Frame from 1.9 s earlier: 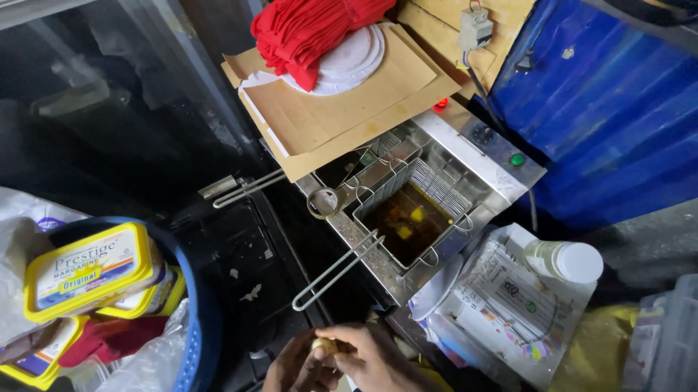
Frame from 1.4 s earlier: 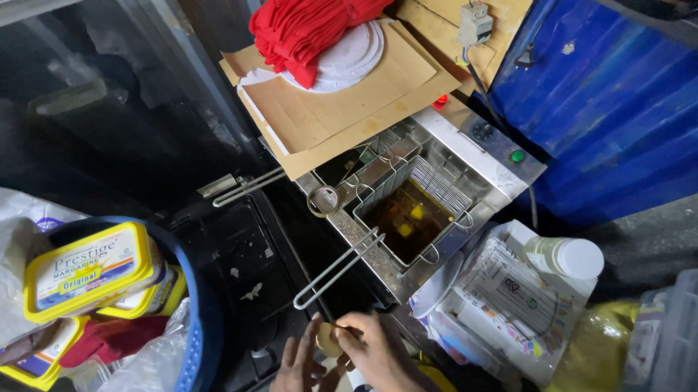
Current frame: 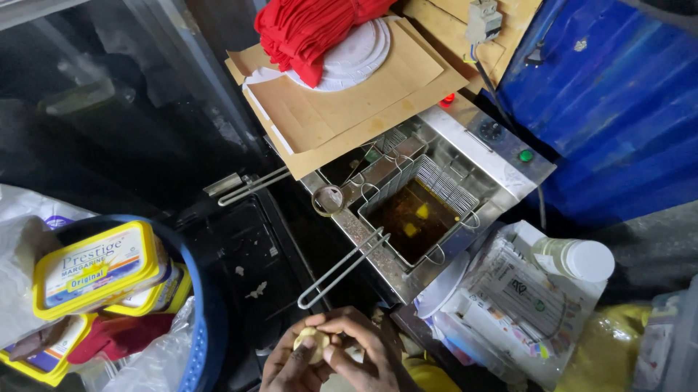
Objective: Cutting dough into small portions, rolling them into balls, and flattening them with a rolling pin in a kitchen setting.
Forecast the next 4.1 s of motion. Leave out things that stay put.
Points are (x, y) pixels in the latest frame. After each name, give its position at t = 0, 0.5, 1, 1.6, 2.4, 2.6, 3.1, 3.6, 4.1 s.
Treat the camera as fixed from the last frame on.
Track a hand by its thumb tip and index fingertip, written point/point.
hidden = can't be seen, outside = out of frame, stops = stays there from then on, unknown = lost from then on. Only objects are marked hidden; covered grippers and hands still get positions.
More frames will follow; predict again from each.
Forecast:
small dough ball: (312, 343) (310, 348) (306, 350) (283, 367) outside outside outside outside outside
left hand: (309, 339)/(323, 318) (305, 340)/(321, 324) (303, 339)/(326, 326) (282, 343)/(299, 327) outside outside outside outside outside
right hand: (328, 348)/(315, 334) (323, 354)/(317, 343) (316, 340)/(314, 349) (286, 350)/(286, 356) outside outside outside outside outside

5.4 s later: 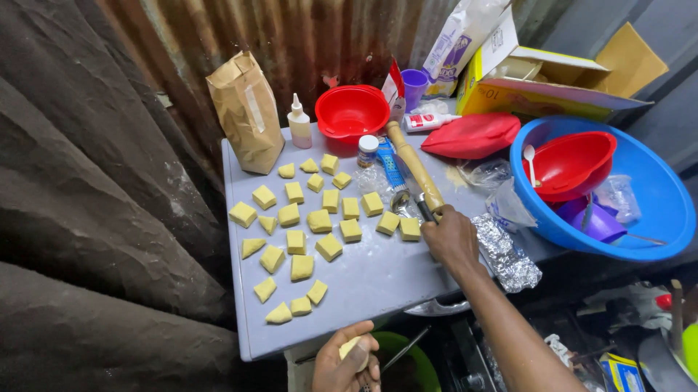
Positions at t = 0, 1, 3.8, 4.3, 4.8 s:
small dough ball: (352, 351) outside hidden hidden hidden
black-handled knife: (416, 196) outside hidden hidden hidden
left hand: (364, 336)/(373, 328) outside unknown
right hand: (432, 227)/(437, 218) outside unknown

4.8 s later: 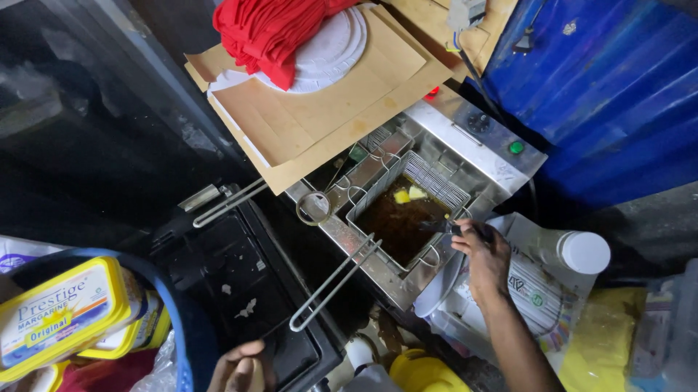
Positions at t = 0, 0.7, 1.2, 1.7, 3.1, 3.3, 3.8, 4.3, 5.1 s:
small dough ball: hidden (282, 357) (295, 359) (319, 331) (366, 302) (360, 310) (349, 315) (368, 313) (414, 232)
black-handled knife: (443, 226) (475, 262) (479, 272) (455, 247) (401, 303) (402, 304) (385, 320) (389, 322) (488, 244)
left hand: (245, 367)/(260, 347) (278, 359)/(289, 331) (293, 350)/(304, 334) (311, 312)/(330, 311) (366, 297)/(393, 302) (349, 293)/(388, 302) (338, 303)/(354, 277) (361, 291)/(372, 278) (289, 334)/(316, 331)
right hand: (466, 229)/(460, 224) (522, 218)/(519, 218) (469, 225)/(463, 211) (423, 245)/(423, 246) (374, 306)/(374, 296) (369, 308)/(375, 305) (367, 325)/(352, 299) (366, 332)/(355, 303) (414, 233)/(419, 222)

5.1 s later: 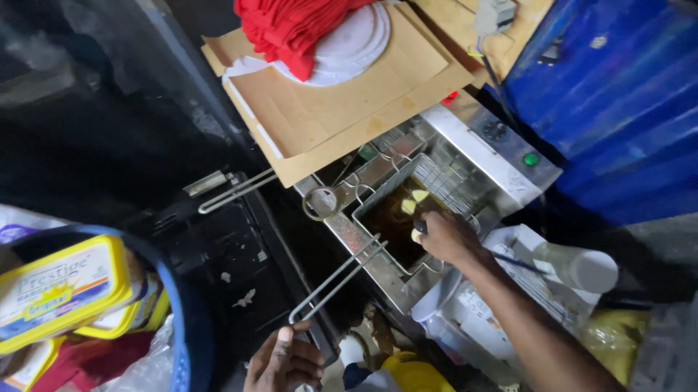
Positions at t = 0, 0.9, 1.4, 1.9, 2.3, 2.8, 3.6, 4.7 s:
small dough ball: (417, 235) (419, 216) (419, 216) (419, 216) (419, 216) (419, 216) hidden hidden
black-handled knife: (491, 254) (465, 174) (503, 197) (485, 202) (437, 183) outside outside outside
left hand: (285, 328)/(312, 327) (279, 346)/(302, 345) (289, 339)/(312, 337) (280, 354)/(301, 348) (264, 370)/(289, 362) outside unknown
right hand: (417, 236)/(422, 226) (452, 178)/(461, 183) (516, 157)/(513, 178) (513, 179)/(510, 199) (515, 189)/(503, 192) outside outside outside

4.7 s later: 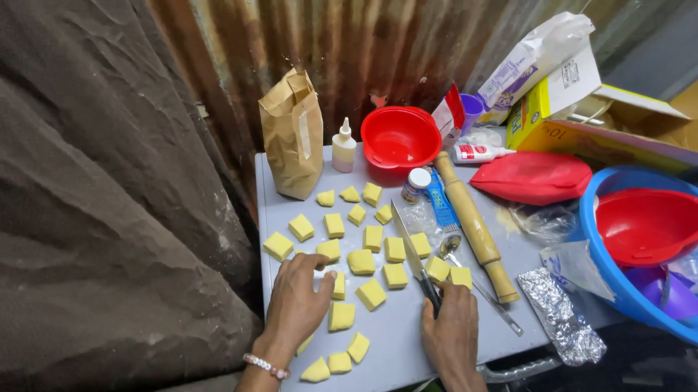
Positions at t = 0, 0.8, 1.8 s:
handful of dough cubes: (337, 285) (340, 272) (316, 275)
dough cube: (395, 275) (390, 303) (366, 311)
left hand: (331, 273)/(328, 260) (352, 276)/(345, 259) (318, 259)/(324, 261)
right hand: (427, 302)/(438, 286) (379, 306)/(389, 274) (351, 318)/(361, 303)

